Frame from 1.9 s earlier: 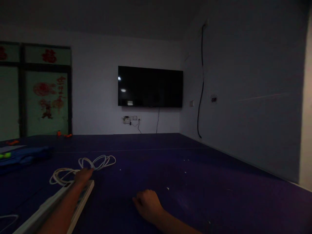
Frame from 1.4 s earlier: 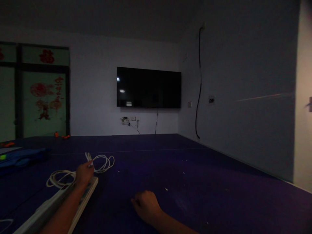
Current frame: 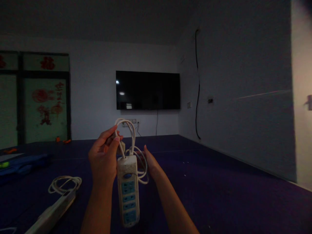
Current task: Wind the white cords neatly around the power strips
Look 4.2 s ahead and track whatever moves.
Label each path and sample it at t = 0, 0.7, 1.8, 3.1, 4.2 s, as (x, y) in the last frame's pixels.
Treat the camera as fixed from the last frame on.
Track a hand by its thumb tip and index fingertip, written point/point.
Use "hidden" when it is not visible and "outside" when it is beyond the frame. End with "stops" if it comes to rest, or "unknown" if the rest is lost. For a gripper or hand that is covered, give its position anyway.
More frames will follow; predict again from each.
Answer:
white power strip with blue sockets and cord: (129, 191) (121, 192) (130, 196) (136, 206) (135, 204)
left hand: (120, 137)/(115, 127) (109, 137)/(103, 128) (121, 141)/(116, 129) (129, 137)/(125, 136) (132, 140)/(128, 141)
right hand: (145, 145)/(134, 154) (134, 161)/(126, 175) (165, 135)/(164, 143) (147, 137)/(147, 135) (151, 139)/(154, 134)

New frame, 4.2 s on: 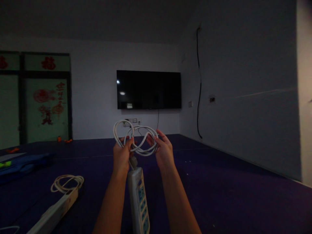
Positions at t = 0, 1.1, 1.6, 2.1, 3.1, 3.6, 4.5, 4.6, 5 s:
white power strip with blue sockets and cord: (139, 201) (136, 199) (139, 200) (139, 200) (135, 199) (137, 200) (137, 199) (131, 191) (106, 196)
left hand: (135, 138)/(131, 139) (133, 137)/(128, 136) (134, 136)/(131, 140) (128, 137)/(132, 140) (135, 136)/(134, 139) (142, 139)/(141, 143) (135, 136)/(135, 138) (123, 133)/(124, 136) (104, 130)/(107, 133)
right hand: (154, 137)/(157, 131) (150, 143)/(150, 140) (154, 140)/(154, 133) (146, 137)/(149, 130) (161, 141)/(153, 133) (158, 145)/(158, 140) (161, 138)/(158, 139) (176, 137)/(174, 138) (196, 152)/(194, 150)

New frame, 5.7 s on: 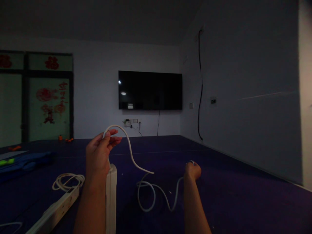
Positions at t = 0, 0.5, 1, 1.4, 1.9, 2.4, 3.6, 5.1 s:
white power strip with blue sockets and cord: (111, 199) (112, 198) (112, 197) (106, 197) (105, 195) (118, 200) (130, 197) (138, 204)
left hand: (112, 132)/(114, 133) (111, 132)/(113, 133) (106, 132)/(107, 133) (84, 134)/(84, 131) (99, 134)/(100, 134) (124, 133)/(125, 134) (142, 138)/(142, 135) (134, 217)/(132, 192)
right hand: (190, 160)/(192, 161) (166, 161)/(163, 154) unknown

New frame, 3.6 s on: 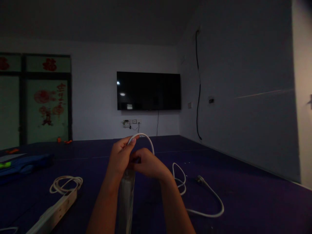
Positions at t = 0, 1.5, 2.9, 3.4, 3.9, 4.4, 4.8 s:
white power strip with blue sockets and cord: (126, 198) (136, 205) (132, 210) (135, 222) outside (132, 232) (128, 220)
left hand: (138, 138)/(139, 136) (132, 219)/(130, 194) (120, 220)/(133, 199) (130, 233)/(139, 208) outside/(139, 222) outside/(137, 219) outside/(130, 210)
right hand: (128, 167)/(124, 170) (165, 195)/(161, 190) (148, 224)/(147, 230) (152, 216)/(147, 210) (151, 219)/(144, 211) (153, 210)/(151, 214) (151, 219)/(139, 211)

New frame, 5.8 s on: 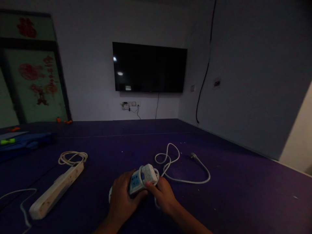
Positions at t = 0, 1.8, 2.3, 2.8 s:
white power strip with blue sockets and cord: (136, 182) (135, 173) (141, 175) (146, 176)
left hand: (146, 190)/(137, 174) (136, 179)/(132, 167) (134, 182)/(140, 172) (136, 186)/(145, 176)

